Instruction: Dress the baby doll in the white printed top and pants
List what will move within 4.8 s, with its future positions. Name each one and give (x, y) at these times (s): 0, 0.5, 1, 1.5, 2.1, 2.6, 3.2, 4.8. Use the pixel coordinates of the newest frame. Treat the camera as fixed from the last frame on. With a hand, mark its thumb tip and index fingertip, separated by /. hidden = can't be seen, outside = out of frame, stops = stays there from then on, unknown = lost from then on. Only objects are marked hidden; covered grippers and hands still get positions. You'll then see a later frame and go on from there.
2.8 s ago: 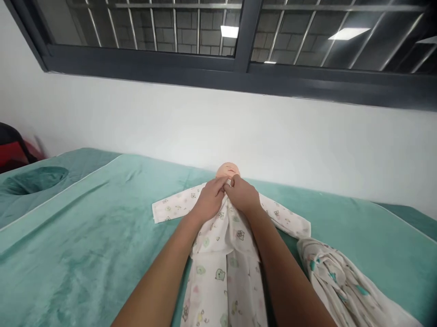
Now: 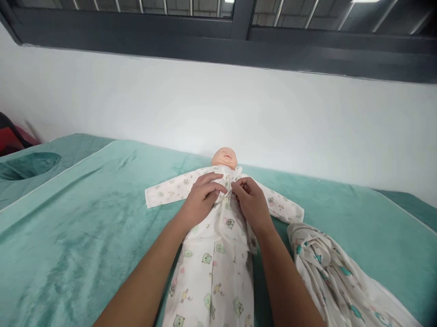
left hand: (216, 191)/(227, 194) (221, 193)/(227, 195) (221, 191)/(225, 197) (224, 193)/(227, 198) (225, 195)/(229, 200) (225, 195)/(228, 200) (226, 201)/(225, 199) (170, 177)/(177, 171)
right hand: (234, 184)/(236, 189) (227, 208)/(233, 211) (232, 206)/(238, 211) (230, 203)/(234, 210) (230, 200)/(231, 204) (230, 195)/(232, 200) (230, 192)/(234, 198) unknown

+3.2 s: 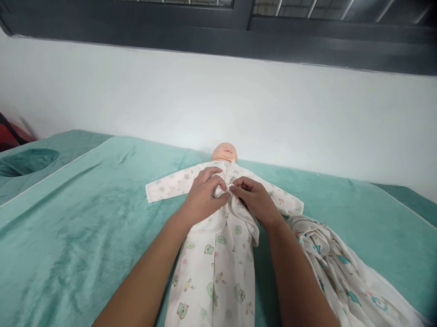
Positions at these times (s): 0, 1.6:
white printed baby top: (225, 200) (233, 195)
left hand: (227, 195)/(226, 193) (170, 173)/(177, 166)

